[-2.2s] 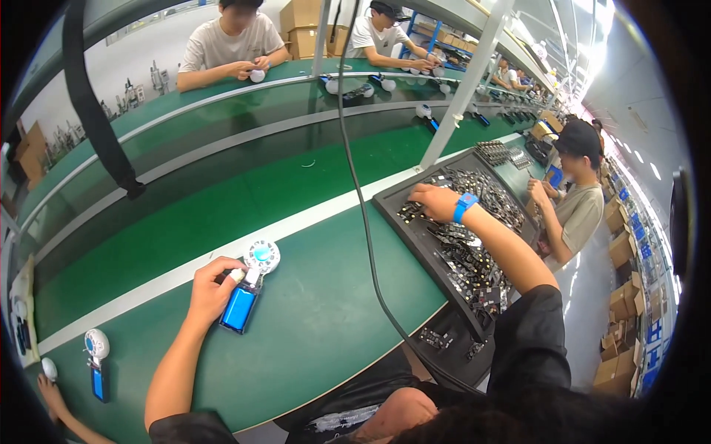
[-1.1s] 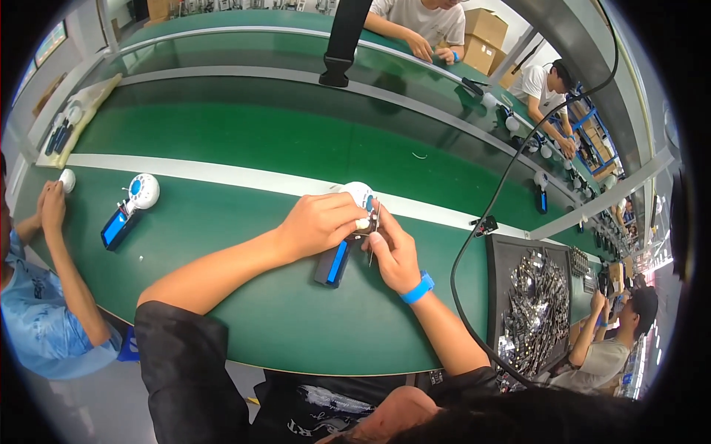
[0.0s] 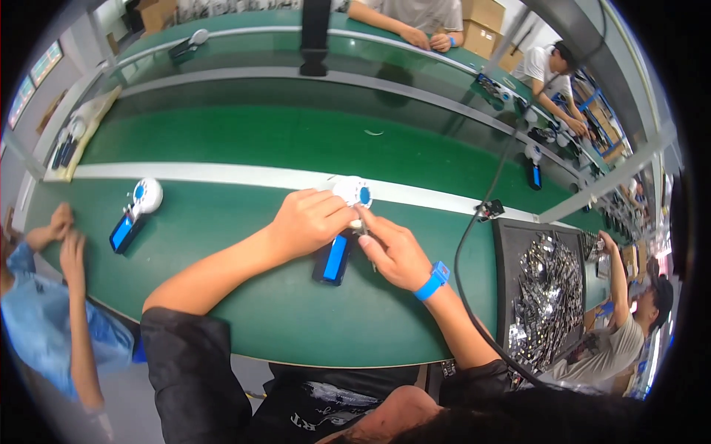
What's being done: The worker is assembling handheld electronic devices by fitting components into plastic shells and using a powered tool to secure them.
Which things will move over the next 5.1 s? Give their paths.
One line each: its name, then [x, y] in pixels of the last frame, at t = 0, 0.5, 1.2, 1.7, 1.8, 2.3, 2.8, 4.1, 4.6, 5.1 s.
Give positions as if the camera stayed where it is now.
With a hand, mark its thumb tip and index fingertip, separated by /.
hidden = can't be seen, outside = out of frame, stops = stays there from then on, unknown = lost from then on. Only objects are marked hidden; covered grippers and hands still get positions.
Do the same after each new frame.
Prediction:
handheld fan with white head and blue battery: [342, 231] [304, 208] [239, 75] [239, 75] [239, 75] [239, 75] hidden hidden hidden hidden
handheld fan with white head and blue battery: [136, 213] [136, 213] [132, 224] [129, 231] [130, 237] [335, 209] [329, 231] [343, 251] [331, 252] [328, 253]
small black circuit board: [366, 230] [332, 215] hidden hidden hidden hidden hidden hidden hidden hidden
small black circuit board: [490, 210] [490, 210] [461, 196] [450, 198] [450, 199] [370, 224] [363, 230] [361, 229] [357, 232] [352, 237]
left hand: [340, 225]/[344, 217] [320, 176]/[321, 164] [248, 123]/[244, 117] [144, 220]/[143, 194] [147, 223]/[147, 197] [315, 207]/[315, 174] [317, 218]/[326, 203] [335, 231]/[340, 227] [334, 237]/[333, 231] [335, 238]/[332, 234]
right hand: [363, 238]/[360, 203] [464, 204]/[467, 191] [456, 212]/[453, 197] [461, 211]/[458, 195] [460, 209]/[459, 195] [374, 218]/[376, 202] [365, 226]/[362, 202] [358, 236]/[353, 212] [359, 247]/[354, 210] [354, 252]/[348, 215]

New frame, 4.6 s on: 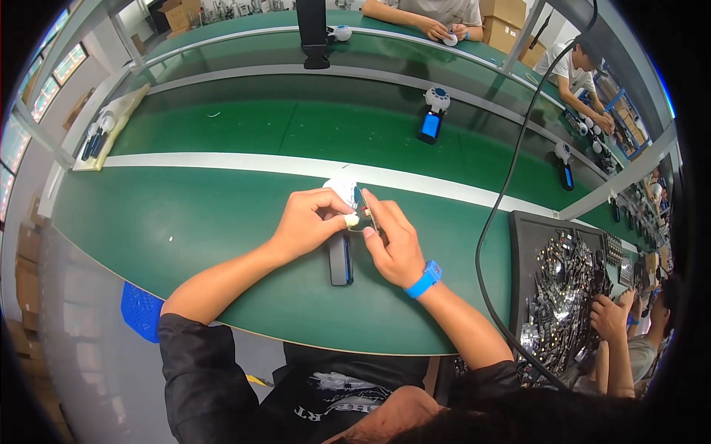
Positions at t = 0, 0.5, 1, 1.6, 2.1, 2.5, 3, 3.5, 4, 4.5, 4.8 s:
handheld fan with white head and blue battery: [341, 231] [338, 231] [337, 232] [339, 233] [257, 112] [293, 40] [293, 40] hidden hidden hidden hidden
handheld fan with white head and blue battery: [433, 113] [433, 113] [433, 113] [433, 113] [433, 113] [395, 103] [477, 222] [388, 219] [365, 224] [369, 212] [365, 209]
small black circuit board: [371, 215] [365, 221] [366, 222] [344, 228] [267, 113] hidden hidden hidden hidden hidden hidden
small black circuit board: hidden hidden hidden hidden hidden hidden hidden [544, 250] [415, 210] [432, 191] [416, 214]
left hand: [347, 219]/[348, 213] [348, 220]/[344, 216] [352, 224]/[347, 221] [340, 220]/[344, 205] [238, 104]/[237, 115] [313, 79]/[300, 81] [366, 170]/[356, 161] [368, 198]/[371, 192] [379, 204]/[387, 202] [377, 204]/[385, 199] [372, 206]/[377, 200]
right hand: [371, 230]/[367, 193] [366, 234]/[361, 198] [368, 235]/[363, 199] [352, 248]/[342, 212] [355, 218]/[357, 183] [351, 216]/[348, 194] [445, 198]/[442, 188] [547, 262]/[551, 258] [416, 215]/[413, 195] [428, 194]/[429, 190] [415, 215]/[424, 213]

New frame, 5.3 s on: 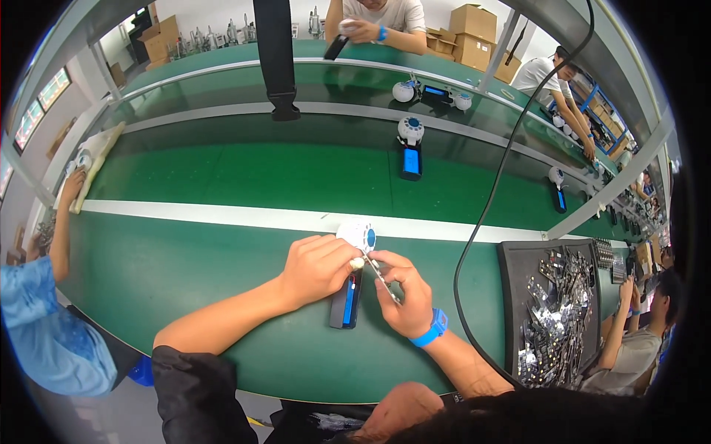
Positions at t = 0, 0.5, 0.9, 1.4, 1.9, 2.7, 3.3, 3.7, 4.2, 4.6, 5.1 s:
handheld fan with white head and blue battery: [351, 272] [351, 287] [351, 297] [455, 316] [275, 96] [327, 99] [327, 99] [327, 99] [327, 99] [327, 99] hidden
handheld fan with white head and blue battery: [411, 147] [411, 147] [411, 147] [411, 147] [411, 147] [368, 234] [350, 265] [365, 274] [361, 268] [354, 276] [355, 288]
small black circuit board: hidden hidden hidden hidden hidden [422, 286] [407, 281] [398, 272] [383, 268] [379, 274] [376, 280]
left hand: [351, 260]/[354, 258] [353, 262]/[352, 261] [350, 262]/[351, 261] [357, 254]/[365, 243] [254, 96]/[260, 105] [348, 227]/[341, 209] [349, 248]/[358, 239] [361, 268]/[375, 260] [367, 260]/[372, 254] [360, 267]/[356, 262] [357, 272]/[355, 264]
right hand: [379, 279]/[390, 278] [376, 286]/[385, 283] [377, 290]/[384, 285] [379, 277]/[388, 269] [503, 264]/[503, 253] [451, 302]/[439, 283] [419, 297]/[412, 266] [402, 275]/[397, 239] [388, 276]/[380, 245] [385, 284]/[375, 254] [383, 290]/[368, 266]

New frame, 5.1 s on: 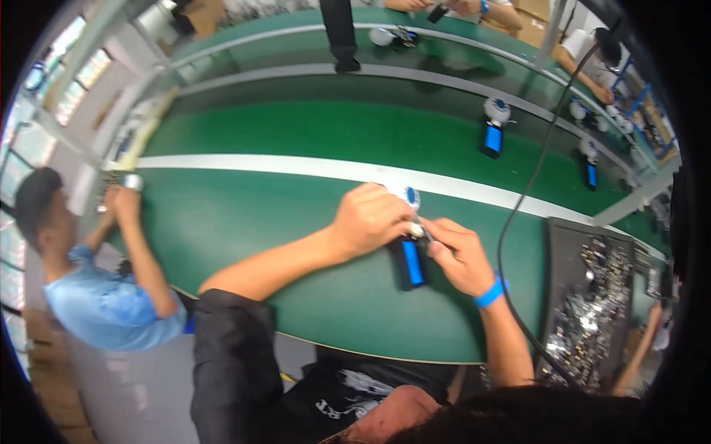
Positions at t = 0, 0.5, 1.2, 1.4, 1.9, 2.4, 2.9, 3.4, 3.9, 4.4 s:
handheld fan with white head and blue battery: [407, 235] [397, 214] [487, 54] stops
handheld fan with white head and blue battery: [494, 124] [494, 124] [434, 105] [452, 140] [445, 227] [436, 226] [430, 219] [418, 218] [407, 211] [404, 209]
small black circuit board: [427, 234] [394, 207] hidden hidden hidden hidden hidden hidden hidden hidden
small black circuit board: hidden hidden hidden hidden [569, 293] [526, 270] [465, 241] [469, 229] [441, 217] [441, 216]
left hand: [409, 225]/[408, 217] [380, 173]/[385, 170] [435, 97]/[424, 95] [444, 127]/[436, 124] [423, 203]/[428, 201] [427, 213]/[434, 214] [432, 210]/[440, 209] [428, 209]/[434, 203] [425, 212]/[425, 206] [422, 214]/[424, 210]
right hand: [432, 245]/[420, 220] [415, 223]/[414, 199] [461, 215]/[460, 205] [551, 291]/[551, 283] [568, 310]/[575, 287] [500, 237]/[495, 207] [497, 256]/[481, 231] [478, 247]/[475, 215] [441, 237]/[440, 196] [444, 240]/[439, 200]

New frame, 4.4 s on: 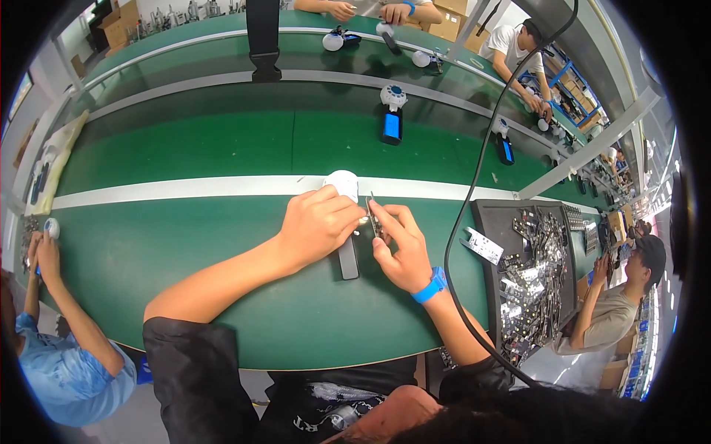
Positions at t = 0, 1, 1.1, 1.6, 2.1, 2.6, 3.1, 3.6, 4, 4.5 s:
handheld fan with white head and blue battery: [345, 224] [340, 229] [353, 228] [353, 170] [382, 28] [382, 28] [382, 28] hidden hidden hidden
handheld fan with white head and blue battery: [392, 113] [392, 113] [392, 113] [392, 113] [290, 105] [369, 179] [446, 227] [424, 211] [404, 214] [390, 228]
small black circuit board: [374, 220] [369, 230] [369, 230] [327, 170] hidden hidden hidden hidden hidden hidden
small black circuit board with white back: [483, 245] [483, 245] [483, 245] [461, 253] [437, 261] [432, 261] [427, 220] [413, 230] [411, 232] [406, 234]
left hand: [355, 221]/[357, 217] [351, 229]/[353, 223] [353, 227]/[357, 220] [314, 137]/[298, 140] [263, 106]/[258, 106] [323, 165]/[322, 153] [379, 218]/[383, 212] [375, 237]/[379, 228] [381, 235]/[384, 228] [377, 241]/[384, 234]
right hand: [380, 242]/[371, 204] [378, 251]/[365, 215] [380, 250]/[366, 214] [461, 261]/[466, 237] [426, 276]/[432, 256] [419, 269]/[428, 249] [414, 235]/[422, 213] [402, 250]/[410, 225] [400, 260]/[409, 230] [398, 260]/[401, 230]

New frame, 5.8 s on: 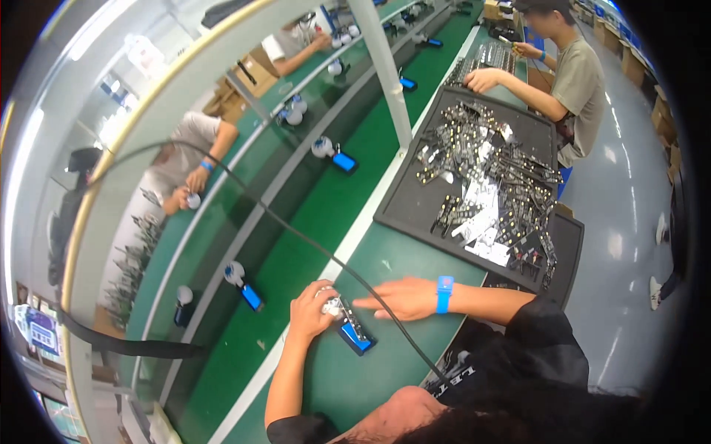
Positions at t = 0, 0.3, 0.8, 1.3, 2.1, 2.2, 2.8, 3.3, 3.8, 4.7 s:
handheld fan with white head and blue battery: [345, 322] [240, 266] [227, 213] [227, 213] [227, 213] [227, 213] [227, 213] [227, 213] [227, 213] hidden
handheld fan with white head and blue battery: [242, 285] [242, 285] [229, 307] [303, 312] [322, 320] [323, 319] [323, 322] [325, 324] [336, 331] [197, 294]
small black circuit board: hidden hidden [438, 226] [430, 228] [348, 310] [349, 310] [347, 319] [350, 320] [349, 328] hidden
left hand: [335, 303]/[332, 292] [234, 261]/[231, 259] [234, 303]/[223, 302] [313, 305]/[312, 298] [332, 320]/[333, 315] [333, 321]/[335, 316] [334, 322]/[331, 320] [335, 325]/[333, 324] [338, 324]/[332, 318] [219, 291]/[206, 292]
right hand: [381, 312]/[358, 299] [433, 253]/[420, 234] [449, 225]/[432, 217] [424, 236]/[409, 225] [351, 320]/[332, 288] [350, 320]/[330, 290] [347, 329]/[329, 309] [350, 328]/[332, 308] [355, 333]/[336, 322] [478, 237]/[463, 222]

